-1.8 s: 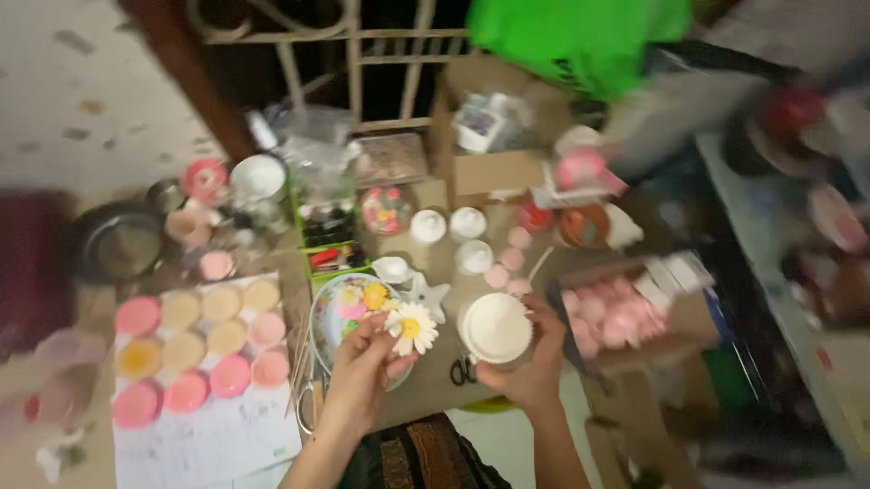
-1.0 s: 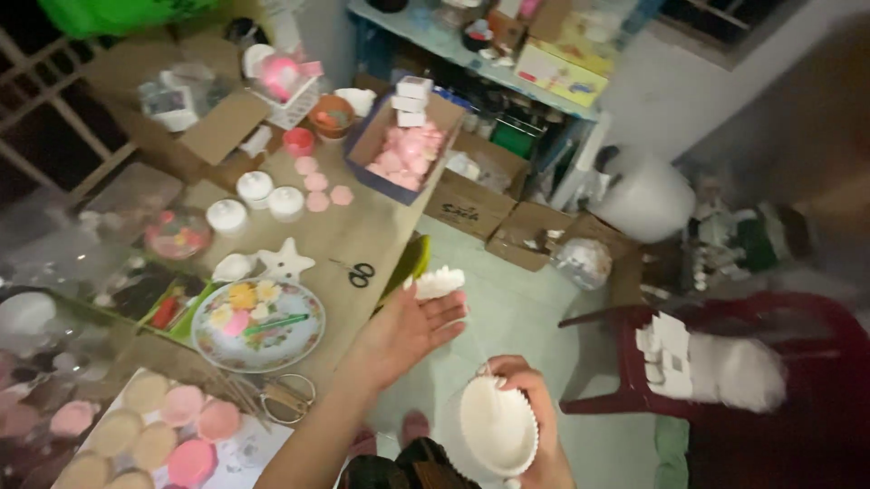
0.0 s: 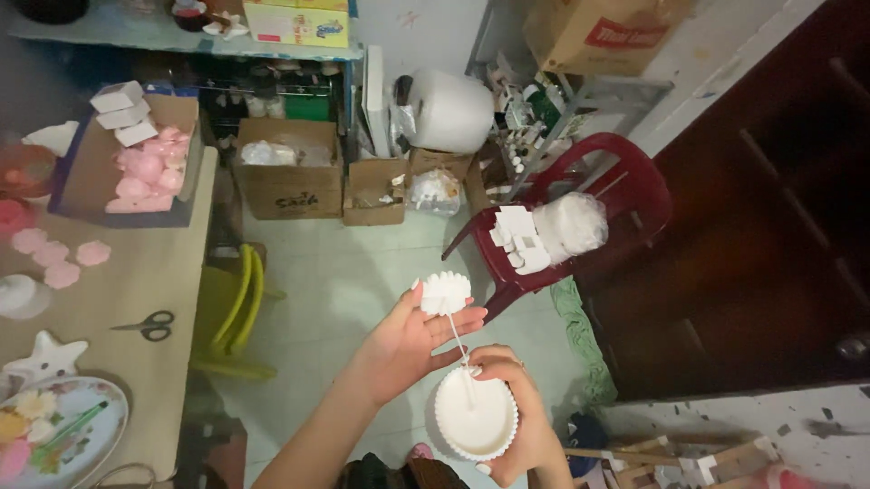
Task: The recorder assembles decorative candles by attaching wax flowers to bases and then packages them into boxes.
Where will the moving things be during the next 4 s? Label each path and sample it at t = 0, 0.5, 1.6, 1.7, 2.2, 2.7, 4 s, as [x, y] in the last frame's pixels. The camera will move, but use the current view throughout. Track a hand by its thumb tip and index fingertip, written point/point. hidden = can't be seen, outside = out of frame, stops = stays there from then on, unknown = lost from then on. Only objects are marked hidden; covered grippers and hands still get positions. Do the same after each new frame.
left hand: [414, 283]/[467, 297] [425, 285]/[463, 287] [431, 290]/[474, 299] [432, 291]/[474, 300] [430, 295]/[474, 300] [424, 294]/[468, 299] [441, 306]/[467, 299]
right hand: [472, 456]/[479, 379] [488, 437]/[493, 368] [474, 450]/[463, 380] [473, 450]/[461, 381] [472, 462]/[459, 384] [474, 469]/[459, 388] [479, 453]/[466, 373]

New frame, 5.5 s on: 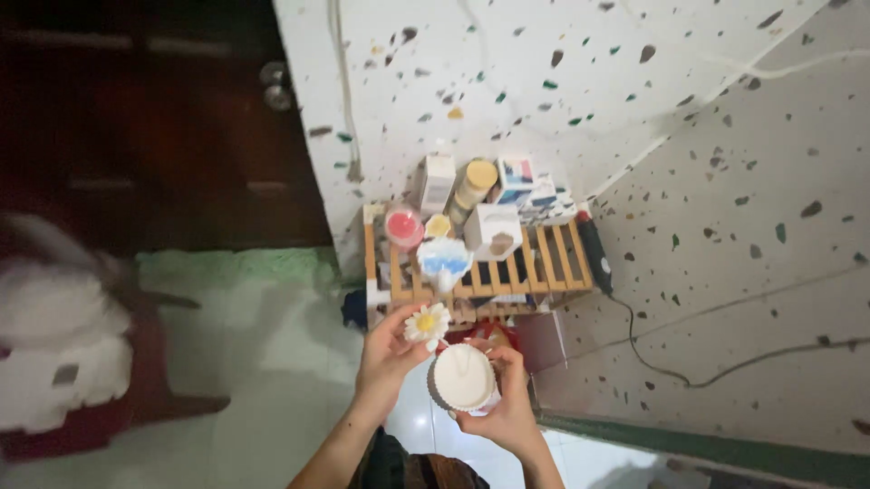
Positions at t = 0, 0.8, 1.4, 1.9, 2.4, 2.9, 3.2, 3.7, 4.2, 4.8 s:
white wax daisy with yellow center: [427, 323] [547, 258] [550, 246] [550, 249] [555, 248] [575, 246] [575, 245] [529, 252] [527, 256] [524, 260]
white ribbed candle jar: [462, 378] [552, 279] [561, 252] [548, 260] stops
black and red corded heat gun: [594, 253] [594, 253] [594, 253] [594, 253] [594, 253] [594, 253] [594, 253] [594, 253] [580, 254] [618, 269]
left hand: [431, 345]/[426, 307] [556, 271]/[542, 248] [560, 254]/[541, 239] [557, 255]/[542, 243] [561, 257]/[547, 240] [578, 260]/[571, 235] [578, 257]/[570, 234] [531, 253]/[531, 264] [525, 259]/[527, 263] [521, 257]/[526, 259]
right hand: [454, 413]/[485, 357] [542, 292]/[567, 264] [561, 264]/[573, 236] [560, 258]/[560, 254] [556, 263]/[556, 253] [570, 265]/[564, 258] [574, 260]/[568, 255] [592, 263]/[580, 268] [599, 271]/[582, 271] [645, 276]/[648, 283]

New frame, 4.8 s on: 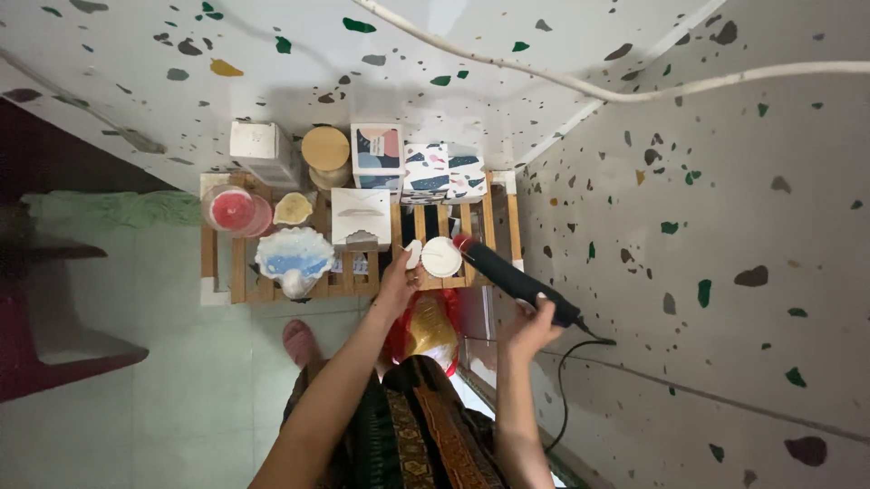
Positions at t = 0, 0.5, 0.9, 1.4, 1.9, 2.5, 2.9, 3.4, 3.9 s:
black and red corded heat gun: [517, 283] [508, 314] [498, 364] [521, 275] [500, 260] [489, 255] stops
right hand: [546, 297]/[554, 301] [527, 288]/[535, 284] [532, 317]/[501, 312] [537, 273]/[546, 263] [520, 259]/[535, 245] [503, 254]/[517, 241] [501, 253]/[515, 238] stops

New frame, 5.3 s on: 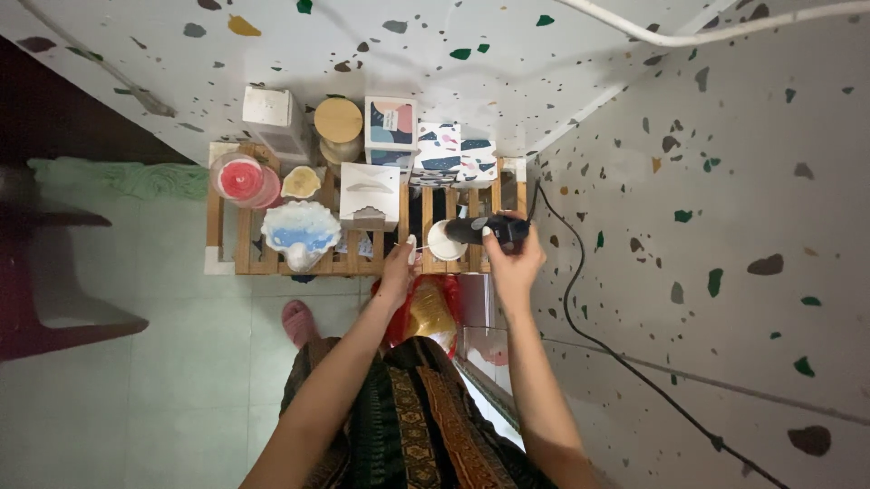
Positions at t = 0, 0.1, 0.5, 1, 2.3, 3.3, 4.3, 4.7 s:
right hand: [489, 231]/[504, 215] [485, 230]/[500, 213] [477, 230]/[491, 213] [484, 229]/[498, 213] [478, 226]/[492, 210] [472, 227]/[485, 212] [488, 238]/[503, 223] [486, 245]/[501, 231]

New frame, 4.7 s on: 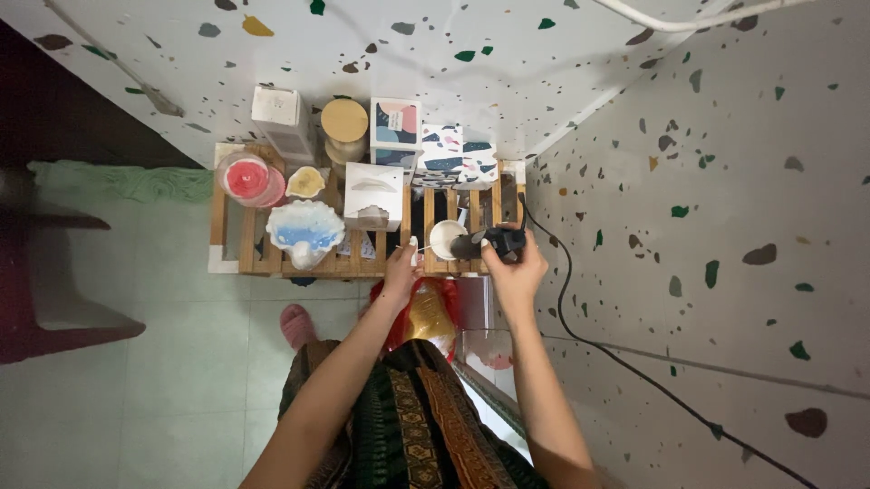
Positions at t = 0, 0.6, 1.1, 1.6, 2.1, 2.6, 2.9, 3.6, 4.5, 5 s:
black and red corded heat gun: [488, 243] [483, 242] [482, 241] [481, 239] [484, 233] [479, 225] stops
right hand: [488, 242]/[503, 228] [483, 240]/[497, 226] [484, 236]/[498, 223] [485, 235]/[499, 221] [488, 229]/[501, 217] [483, 220]/[497, 208] [480, 218]/[492, 205] [478, 219]/[490, 206] [489, 216]/[503, 201] [481, 215]/[494, 201]

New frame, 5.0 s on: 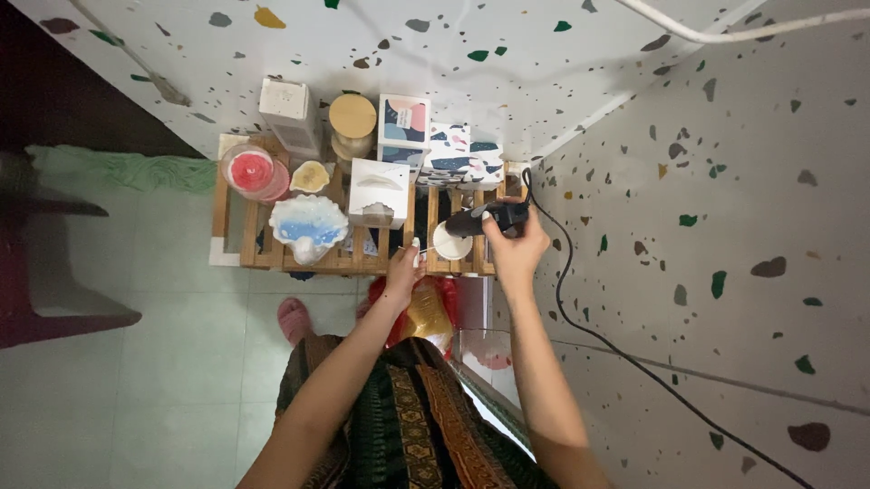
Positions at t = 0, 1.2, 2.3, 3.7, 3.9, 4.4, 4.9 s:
black and red corded heat gun: [488, 220] [493, 219] [503, 233] [493, 240] [493, 239] [488, 238] [484, 234]
right hand: [489, 217]/[503, 203] [495, 216]/[508, 206] [503, 228]/[519, 216] [495, 234]/[509, 224] [494, 234]/[507, 224] [489, 233]/[505, 222] [486, 228]/[502, 215]

